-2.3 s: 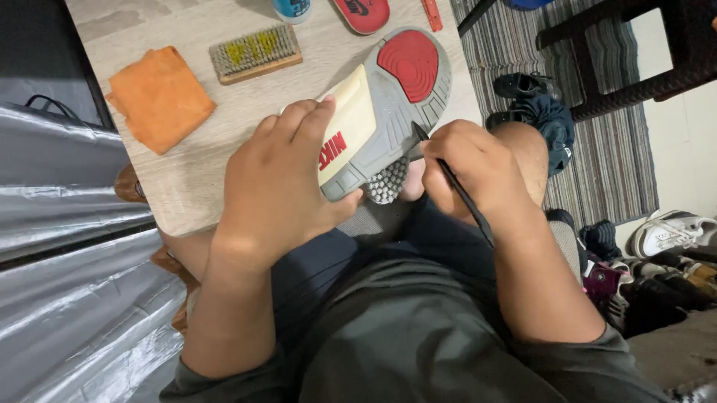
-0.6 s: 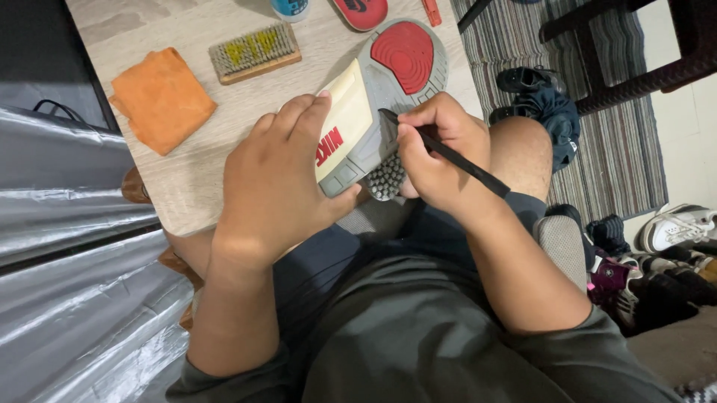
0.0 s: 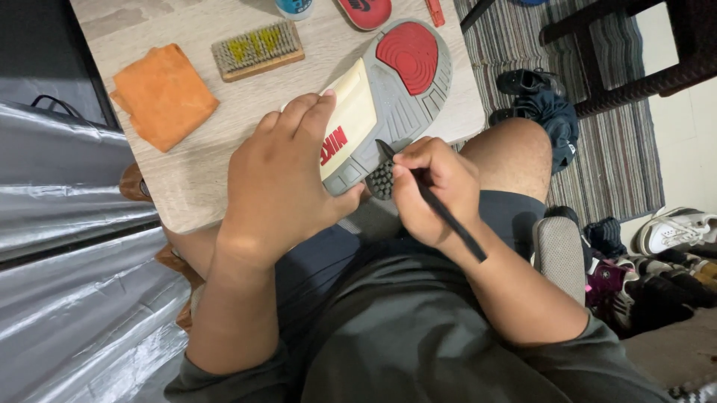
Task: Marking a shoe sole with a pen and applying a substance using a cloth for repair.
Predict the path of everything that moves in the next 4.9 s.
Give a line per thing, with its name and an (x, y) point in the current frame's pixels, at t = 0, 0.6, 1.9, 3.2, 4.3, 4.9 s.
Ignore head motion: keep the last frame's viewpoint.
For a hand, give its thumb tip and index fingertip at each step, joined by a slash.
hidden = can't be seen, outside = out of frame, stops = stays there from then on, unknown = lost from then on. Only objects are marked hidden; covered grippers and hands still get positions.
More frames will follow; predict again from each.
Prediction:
black pen-like tool: (432, 200) (438, 200) (428, 213) (488, 153) (488, 131) (508, 70)
right hand: (401, 165)/(402, 168) (402, 162)/(403, 168) (395, 175)/(397, 178) (445, 131)/(450, 140) (436, 120)/(444, 128) (486, 36)/(478, 25)

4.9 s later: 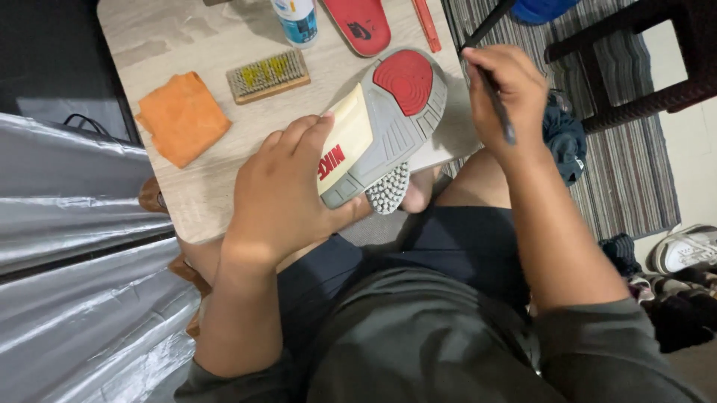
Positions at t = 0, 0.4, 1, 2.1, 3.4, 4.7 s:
black pen-like tool: (492, 95) (448, 104) (448, 94) (434, 118) (447, 66) (447, 66)
orange cloth: (184, 119) (184, 119) (184, 119) (184, 119) (420, 236) (466, 268)
left hand: (368, 202)/(327, 116) (370, 208)/(327, 116) (369, 182)/(332, 113) (355, 174)/(328, 125) (374, 209)/(384, 171) (454, 244)/(477, 206)
right hand: (474, 63)/(466, 54) (468, 89)/(446, 76) (444, 110)/(447, 95) (436, 128)/(438, 121) (447, 236)/(442, 215) (439, 273)/(453, 233)

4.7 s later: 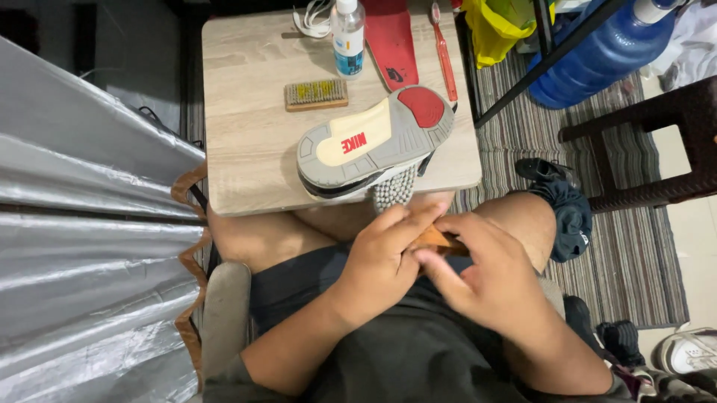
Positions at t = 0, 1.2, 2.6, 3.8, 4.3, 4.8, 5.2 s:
orange cloth: (435, 238) (443, 245) (418, 138) (411, 124) (418, 145) (396, 150) (396, 159)
left hand: (434, 238)/(456, 204) (411, 241)/(426, 239) (372, 191)/(351, 123) (371, 189)/(352, 124) (370, 191)/(351, 125) stops
right hand: (416, 256)/(433, 223) (491, 247)/(449, 202) (398, 173)/(417, 172) (417, 137)/(407, 125) (428, 146)/(407, 139) (403, 159)/(394, 148) (407, 180)/(396, 154)

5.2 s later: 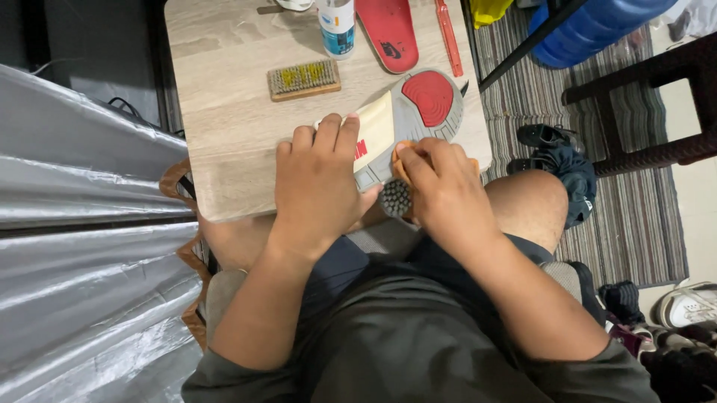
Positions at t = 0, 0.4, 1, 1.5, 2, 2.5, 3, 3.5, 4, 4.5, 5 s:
orange cloth: (402, 160) (413, 138) (407, 164) (470, 217) (463, 207) (465, 195) (416, 198) (414, 209) stops
right hand: (412, 175)/(399, 147) (419, 140)/(408, 125) (416, 170)/(396, 163) (451, 154)/(462, 145) (466, 152)/(479, 148) (468, 153)/(474, 154) (396, 115)/(401, 110) (393, 139)/(396, 138) (390, 122)/(393, 118) (391, 120)/(391, 117) (396, 122)/(399, 120)

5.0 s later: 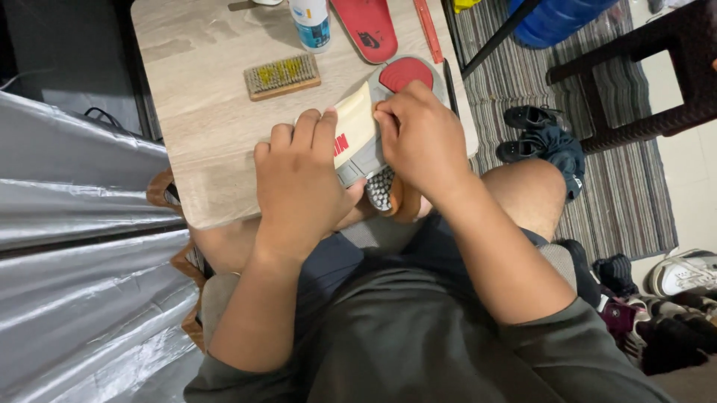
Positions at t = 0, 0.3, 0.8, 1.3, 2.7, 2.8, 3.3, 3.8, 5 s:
orange cloth: (406, 198) (397, 208) (398, 211) (401, 210) (396, 213) (392, 213) hidden hidden (389, 220)
left hand: (357, 188)/(328, 116) (360, 183)/(329, 115) (357, 186)/(331, 117) (355, 185)/(330, 118) (353, 186)/(330, 118) (354, 185)/(331, 117) (352, 181)/(330, 118) (351, 181)/(330, 120) (357, 194)/(299, 124)
right hand: (378, 114)/(381, 112) (375, 156)/(375, 155) (382, 146)/(384, 143) (381, 148)/(380, 144) (382, 148)/(381, 143) (378, 153)/(376, 148) (368, 166)/(361, 162) (364, 169)/(361, 165) (382, 154)/(379, 149)

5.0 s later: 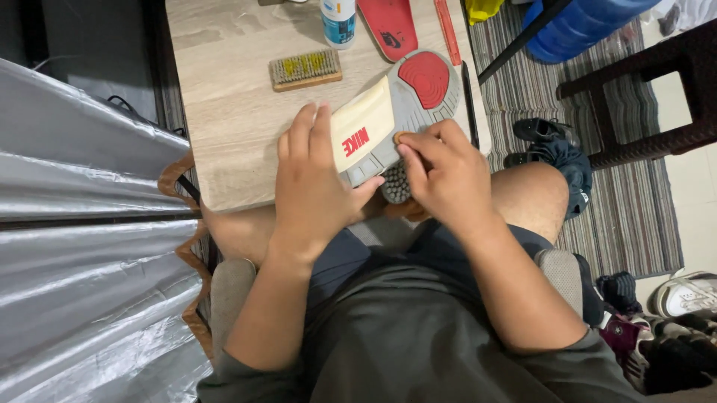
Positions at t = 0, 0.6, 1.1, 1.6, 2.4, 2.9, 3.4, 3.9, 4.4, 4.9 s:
orange cloth: (403, 208) (363, 165) (397, 140) (414, 209) (411, 208) (410, 213) (379, 157) (403, 217) (412, 214) (409, 216)
left hand: (374, 182)/(324, 109) (364, 189)/(304, 122) stops
right hand: (401, 144)/(398, 139) (370, 183)/(357, 168) (405, 149)/(393, 140) (410, 145)/(399, 136) (401, 143)/(396, 138) (400, 147)/(392, 141) (385, 164)/(376, 159) (392, 156)/(386, 152) (403, 139)/(398, 133) (400, 145)/(394, 142)

